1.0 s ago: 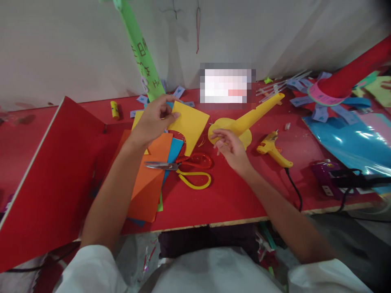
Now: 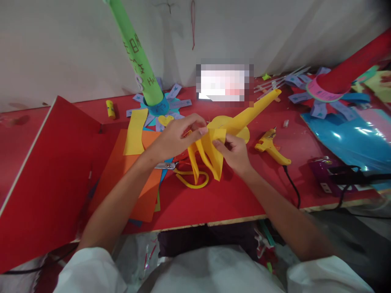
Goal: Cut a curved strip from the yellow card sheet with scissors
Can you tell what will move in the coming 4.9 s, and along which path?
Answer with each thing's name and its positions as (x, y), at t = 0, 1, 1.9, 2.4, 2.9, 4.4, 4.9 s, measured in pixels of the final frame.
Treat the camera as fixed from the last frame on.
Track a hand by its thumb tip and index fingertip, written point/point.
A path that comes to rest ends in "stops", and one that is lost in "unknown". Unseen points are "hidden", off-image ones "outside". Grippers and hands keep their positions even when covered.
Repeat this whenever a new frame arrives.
yellow card sheet with curved cutout: (209, 151) (215, 149) (201, 149) (195, 152) (195, 151) (201, 149) (192, 144)
left hand: (209, 130)/(205, 131) (203, 139)/(208, 127) (195, 141)/(197, 131) (196, 140)/(197, 135) (188, 137)/(184, 142) (179, 128)/(179, 141) (192, 145)/(189, 153)
right hand: (213, 140)/(222, 150) (214, 137)/(217, 132) (214, 137)/(214, 137) (213, 140)/(215, 143) unknown

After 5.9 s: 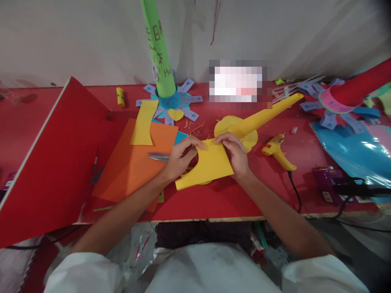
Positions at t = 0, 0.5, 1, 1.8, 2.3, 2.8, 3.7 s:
yellow card sheet with curved cutout: (211, 163) (205, 152) (199, 140) (199, 137) (174, 114) (130, 74) outside
scissors with red and yellow handles: (178, 161) (178, 161) (178, 161) (178, 161) (178, 161) (184, 167) (190, 154)
left hand: (200, 148)/(199, 152) (206, 146)/(195, 150) (195, 136)/(186, 143) (204, 146)/(193, 158) unknown
right hand: (220, 140)/(217, 144) (212, 141)/(219, 127) (211, 143)/(215, 152) (208, 147)/(211, 156) (194, 169)/(196, 161) (206, 165)/(194, 159) (200, 164)/(199, 153)

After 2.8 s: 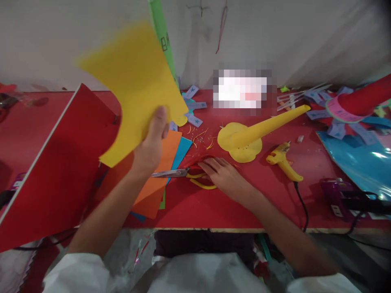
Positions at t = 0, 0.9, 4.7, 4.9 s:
yellow card sheet with curved cutout: (141, 85) (71, 17) (203, 88) (203, 90)
scissors with red and yellow handles: (188, 173) (192, 161) (226, 152) (227, 152)
left hand: (163, 106)/(156, 134) (82, 24)/(99, 54) (221, 107)/(199, 134) (221, 108)/(200, 135)
right hand: (210, 172)/(199, 165) (205, 172)/(203, 160) (216, 167)/(221, 166) (216, 167)/(222, 167)

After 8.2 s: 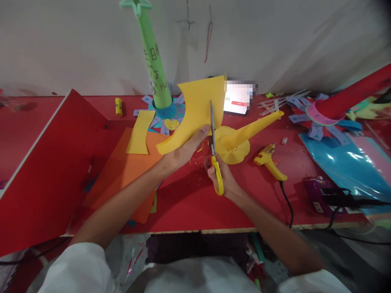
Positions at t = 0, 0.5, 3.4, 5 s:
yellow card sheet with curved cutout: (199, 110) (201, 114) (212, 137) (183, 90)
scissors with red and yellow handles: (214, 153) (216, 154) (233, 149) (209, 156)
left hand: (218, 121)/(194, 147) (219, 123)/(197, 148) (224, 148)/(208, 157) (198, 110)/(180, 129)
right hand: (205, 165)/(208, 165) (207, 166)/(211, 170) (214, 156)/(220, 162) (204, 169)/(206, 169)

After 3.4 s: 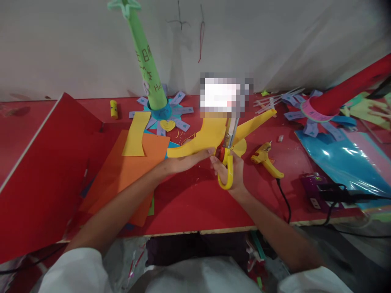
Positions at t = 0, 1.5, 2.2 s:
yellow card sheet with curved cutout: (206, 137) (175, 91) (184, 94)
scissors with red and yellow handles: (229, 148) (205, 156) (206, 156)
left hand: (219, 148)/(204, 157) (190, 111)/(174, 130) (194, 117)/(184, 130)
right hand: (209, 156)/(216, 162) (200, 169)/(202, 169) (199, 170)/(203, 169)

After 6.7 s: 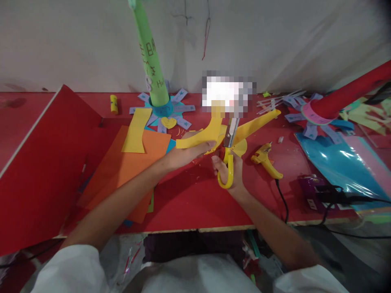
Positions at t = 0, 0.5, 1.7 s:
yellow card sheet with curved cutout: (209, 133) hidden (150, 99)
scissors with red and yellow handles: (229, 147) (227, 150) (190, 182)
right hand: (212, 154)/(219, 163) (208, 157)/(215, 162) (193, 178)/(202, 182)

